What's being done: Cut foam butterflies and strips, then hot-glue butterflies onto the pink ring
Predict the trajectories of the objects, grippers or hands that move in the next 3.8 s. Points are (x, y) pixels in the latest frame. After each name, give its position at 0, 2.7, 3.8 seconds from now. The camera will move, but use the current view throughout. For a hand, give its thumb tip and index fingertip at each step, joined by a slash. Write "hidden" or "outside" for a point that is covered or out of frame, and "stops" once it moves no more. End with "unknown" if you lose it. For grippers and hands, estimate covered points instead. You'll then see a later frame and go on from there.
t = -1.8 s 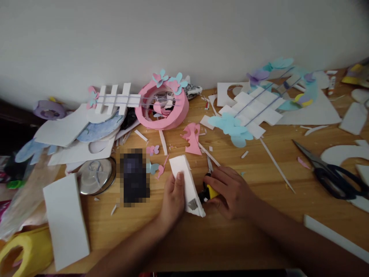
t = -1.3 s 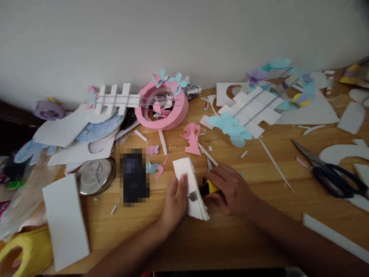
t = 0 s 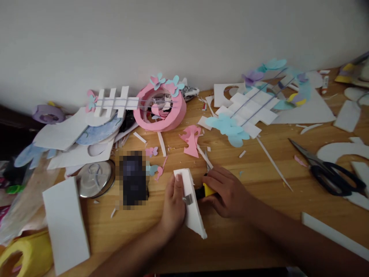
yellow and black utility knife: (206, 191) (213, 177) (211, 178)
left hand: (181, 175)/(187, 184) (190, 175)/(192, 190) (188, 174)/(189, 188)
right hand: (202, 198)/(201, 186) (208, 185)/(208, 171) (207, 184)/(207, 171)

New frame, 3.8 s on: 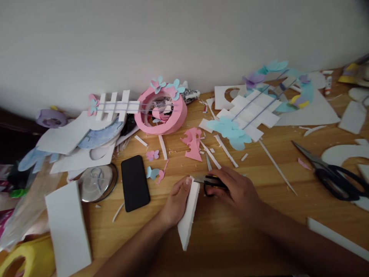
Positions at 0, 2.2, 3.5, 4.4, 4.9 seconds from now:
white foam block: (189, 213) hidden (183, 210) (182, 209) (183, 212)
yellow and black utility knife: (213, 182) (207, 186) (200, 199) (200, 202) (199, 209)
right hand: (210, 189)/(209, 175) (205, 193)/(203, 175) (199, 205)/(195, 188) (200, 208)/(195, 190) (198, 216)/(192, 195)

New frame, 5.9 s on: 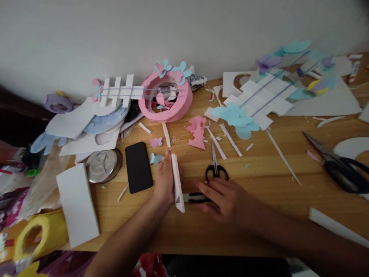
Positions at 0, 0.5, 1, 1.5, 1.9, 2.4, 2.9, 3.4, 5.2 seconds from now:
white foam block: (178, 183) (163, 171) (181, 165) (200, 163) (198, 180) (172, 158) (186, 165) (202, 176) (196, 188)
yellow and black utility knife: (200, 199) (189, 232) (218, 178) (235, 168) (229, 172) (213, 196) (212, 176) (227, 188) (222, 199)
thin ragged white foam strip: hidden (220, 219) (238, 194) (256, 183) (244, 181) (214, 216) stops
left hand: (172, 148)/(173, 166) (156, 145)/(164, 157) (165, 148)/(168, 147) (180, 156)/(176, 155) (190, 176)/(208, 174) (161, 151)/(185, 142) (194, 187)/(188, 151) (209, 194)/(201, 156) unknown
right hand: (199, 204)/(196, 186) (195, 228)/(191, 204) (211, 185)/(208, 176) (227, 165)/(225, 161) (220, 165)/(214, 156) (213, 187)/(195, 182) (219, 176)/(208, 163) (215, 194)/(214, 161) (212, 190)/(206, 177)

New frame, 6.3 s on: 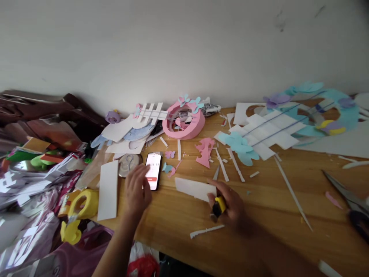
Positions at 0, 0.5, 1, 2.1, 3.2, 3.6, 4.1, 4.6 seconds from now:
white foam block: (195, 189) (193, 183) (191, 176) (192, 170) hidden hidden hidden (193, 180)
yellow and black utility knife: (218, 208) (230, 189) (221, 186) (212, 183) (206, 189) (207, 187) (210, 181) (208, 188)
right hand: (209, 196)/(206, 182) (220, 186)/(226, 173) (217, 188)/(215, 174) (212, 189)/(208, 177) (205, 192)/(203, 177) (206, 191)/(204, 175) (209, 186)/(206, 172) (207, 191)/(204, 177)

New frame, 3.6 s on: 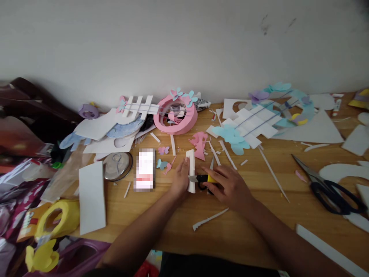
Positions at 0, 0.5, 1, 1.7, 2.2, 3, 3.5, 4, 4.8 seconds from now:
white foam block: hidden hidden (191, 174) (192, 174) (193, 175) (193, 177) (188, 177) (193, 178) (198, 178)
yellow and black utility knife: (207, 178) (209, 173) (207, 180) (208, 174) (209, 173) (213, 167) (219, 166) (224, 166) (217, 169)
right hand: (206, 182)/(202, 168) (208, 178)/(205, 164) (206, 183)/(203, 169) (208, 178)/(206, 167) (208, 177)/(207, 166) (212, 171)/(211, 158) (217, 170)/(215, 160) (223, 169)/(218, 159) (226, 170)/(213, 164)

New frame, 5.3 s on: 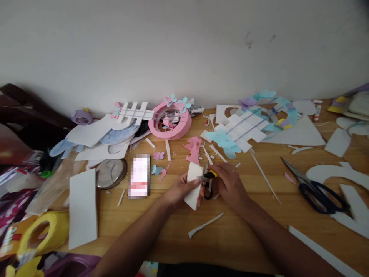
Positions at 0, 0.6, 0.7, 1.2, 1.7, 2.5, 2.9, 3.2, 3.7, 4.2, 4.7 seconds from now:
white foam block: (194, 186) (195, 189) (195, 190) (196, 193) (198, 196) (198, 198) (221, 239) (197, 194) (194, 176) (185, 173) (190, 175)
yellow and black utility knife: (210, 175) (210, 178) (211, 178) (210, 179) (210, 180) (210, 181) (198, 181) (213, 171) (208, 183) (206, 185) (205, 185)
left hand: (199, 181)/(201, 185) (200, 185)/(204, 189) (201, 186)/(204, 190) (202, 189)/(206, 193) (202, 191)/(208, 197) (203, 196)/(206, 200) (236, 250)/(229, 264) (204, 186)/(206, 194) (193, 179)/(198, 166) (201, 186)/(192, 163) (204, 193)/(194, 169)
right hand: (222, 179)/(208, 170) (217, 180)/(206, 173) (216, 180)/(207, 173) (214, 180)/(206, 174) (210, 179)/(204, 175) (213, 182)/(204, 177) (206, 180)/(196, 176) (213, 174)/(209, 167) (207, 187)/(204, 174) (206, 190)/(202, 174) (205, 191)/(200, 173)

